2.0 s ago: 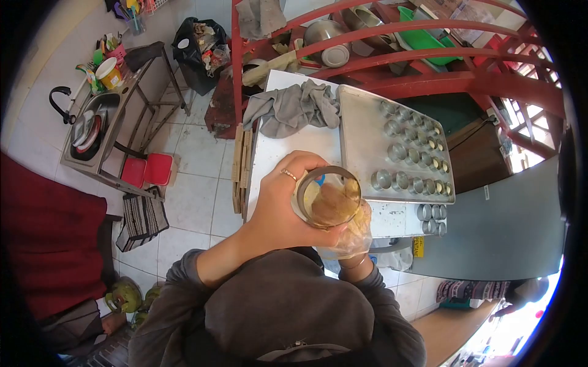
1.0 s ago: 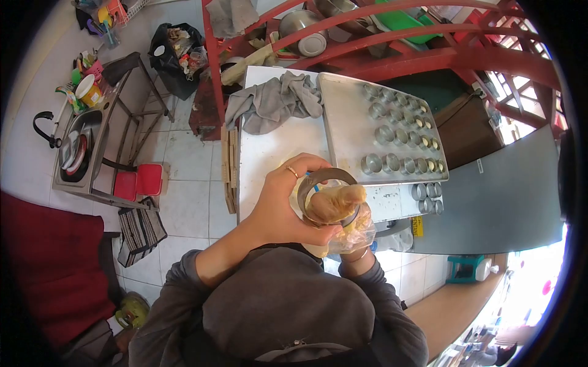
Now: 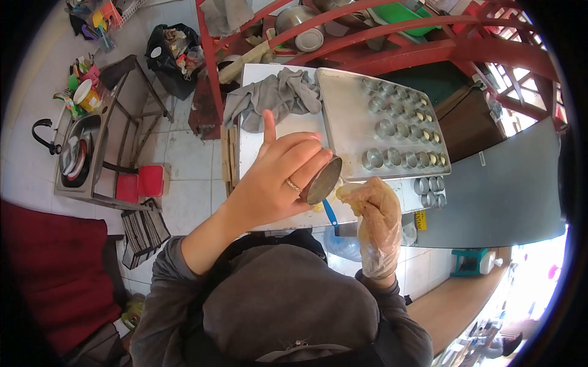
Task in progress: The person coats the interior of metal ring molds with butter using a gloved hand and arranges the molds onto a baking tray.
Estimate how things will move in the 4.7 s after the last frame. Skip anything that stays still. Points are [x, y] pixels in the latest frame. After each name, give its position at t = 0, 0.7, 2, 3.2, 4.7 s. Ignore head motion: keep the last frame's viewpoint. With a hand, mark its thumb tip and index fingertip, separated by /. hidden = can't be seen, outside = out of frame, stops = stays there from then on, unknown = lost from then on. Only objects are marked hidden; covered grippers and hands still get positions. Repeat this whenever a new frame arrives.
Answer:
metal ring mold: [321, 180] [329, 189] [366, 125] stops
metal ring mold: [422, 186] [422, 186] [422, 186] [425, 187] [286, 207]
left hand: [313, 193]/[330, 157] [323, 201]/[355, 171] [368, 140]/[378, 110] [423, 197]/[434, 179] [291, 217]/[272, 187]
right hand: [358, 207]/[347, 196] [355, 226]/[329, 201] [451, 193]/[438, 181] [471, 223]/[460, 217] [301, 168]/[290, 168]

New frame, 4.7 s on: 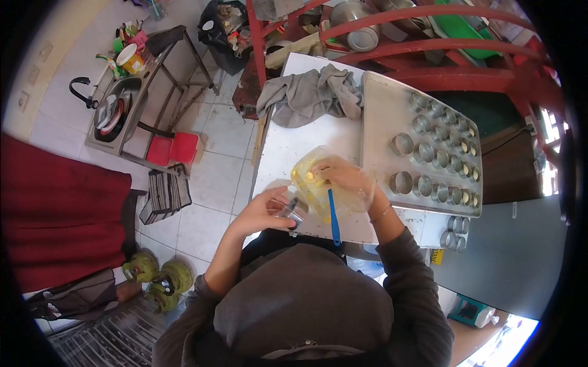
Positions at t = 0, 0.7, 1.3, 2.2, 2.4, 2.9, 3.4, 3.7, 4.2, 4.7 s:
metal ring mold: [293, 212] [303, 189] [306, 199] [324, 217] [312, 188] [307, 193] [307, 197] [302, 191] [309, 180] [313, 204]
left hand: [293, 225]/[286, 188] [295, 213]/[300, 162] [294, 223]/[313, 171] [315, 245]/[325, 182] [312, 223]/[302, 157] [311, 223]/[300, 168] [307, 223]/[301, 176] [309, 214]/[295, 170] [314, 212]/[297, 161] [321, 234]/[305, 173]
right hand: [320, 176]/[310, 173] [329, 197]/[314, 183] [330, 234]/[320, 225] [360, 198]/[348, 161] [357, 202]/[344, 177] [331, 208]/[325, 183] [329, 195]/[328, 180] [313, 230]/[304, 207] [308, 207]/[307, 187] [320, 187]/[332, 176]

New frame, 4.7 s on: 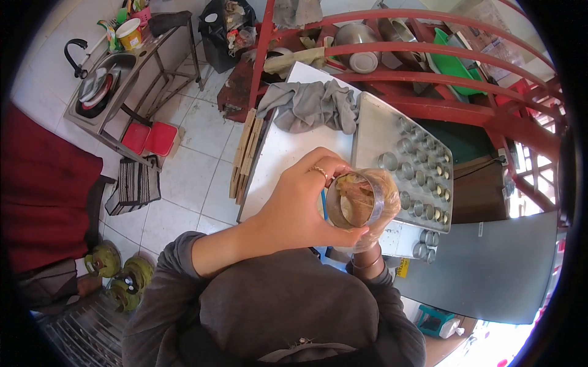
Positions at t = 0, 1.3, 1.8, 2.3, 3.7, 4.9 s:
metal ring mold: [354, 200] [354, 169] [344, 172] [346, 175] [427, 195] [388, 138]
left hand: [356, 227]/[352, 172] [364, 196]/[333, 153] [354, 194]/[327, 160] [333, 206]/[345, 145] [422, 211]/[431, 182] [451, 223]/[458, 215]
right hand: [345, 188]/[356, 179] [331, 200]/[337, 175] [342, 178]/[348, 159] [383, 240]/[368, 202] [422, 225]/[414, 215] [458, 264]/[460, 251]

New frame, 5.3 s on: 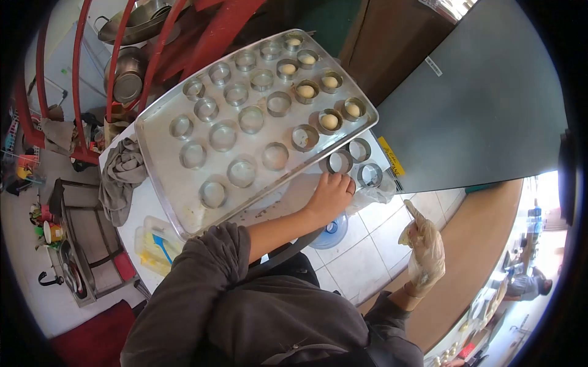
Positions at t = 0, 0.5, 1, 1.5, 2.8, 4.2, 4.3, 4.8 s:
metal ring mold: [343, 187] [326, 204] [305, 206] [92, 270] [111, 272] [101, 303] [97, 296] [102, 290]
left hand: [345, 193]/[348, 185] [325, 219]/[330, 199] [310, 225]/[299, 189] [86, 293]/[81, 260] [106, 294]/[101, 269] [109, 327]/[76, 296] [104, 321]/[73, 291] [106, 312]/[80, 285]
right hand: [413, 231]/[413, 220] [406, 237]/[407, 223] [386, 223]/[385, 206] [201, 251]/[211, 237] [122, 288]/[115, 278] [115, 309]/[103, 286] [124, 307]/[105, 295] [126, 288]/[114, 274]

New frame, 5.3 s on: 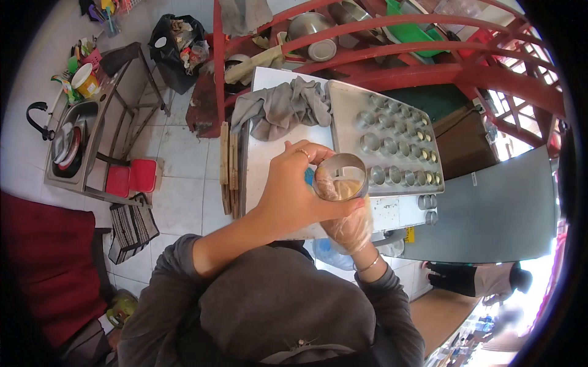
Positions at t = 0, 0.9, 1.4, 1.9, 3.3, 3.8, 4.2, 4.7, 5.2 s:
metal ring mold: [341, 179] [332, 176] [348, 183] [342, 182] [359, 94] [353, 96] [358, 97] stops
left hand: [352, 205]/[335, 156] [343, 196]/[329, 152] [354, 212]/[339, 158] [352, 208]/[340, 161] [363, 104]/[367, 85] [356, 106]/[362, 89] [359, 101]/[370, 85] [440, 224]/[447, 219] [432, 227]/[433, 222]
right hand: [319, 198]/[323, 170] [369, 177]/[348, 171] [336, 194]/[339, 163] [409, 179]/[342, 160] [454, 212]/[434, 197] [450, 219]/[435, 207] [456, 226]/[437, 215] [462, 256]/[453, 249] [461, 259]/[453, 252]

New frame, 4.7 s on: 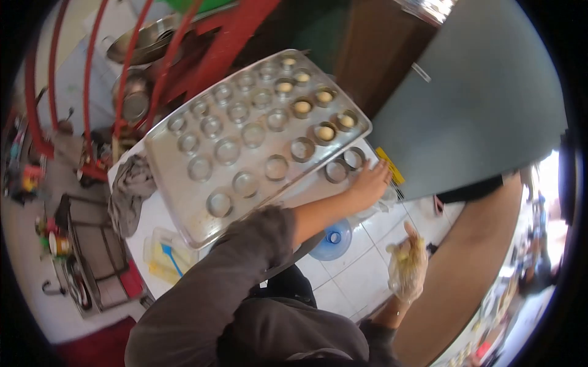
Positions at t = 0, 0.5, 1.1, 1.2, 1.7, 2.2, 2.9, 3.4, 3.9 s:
metal ring mold: [379, 174] [373, 188] [164, 306] [171, 309] [180, 289] [143, 284] [126, 273] [123, 281] [117, 279]
left hand: [380, 185]/[389, 171] [371, 193]/[372, 185] [159, 323]/[149, 297] [161, 322]/[151, 293] [169, 305]/[155, 269] [135, 303]/[125, 277] [121, 293]/[97, 269] [118, 300]/[95, 275] [113, 301]/[90, 276]
right hand: [423, 239]/[407, 228] [423, 246]/[409, 233] [171, 264]/[175, 260] [150, 264]/[152, 258] [159, 268]/[161, 263] [133, 279]/[129, 269] [138, 283]/[124, 273] [133, 277]/[122, 269] [119, 291]/[109, 280]

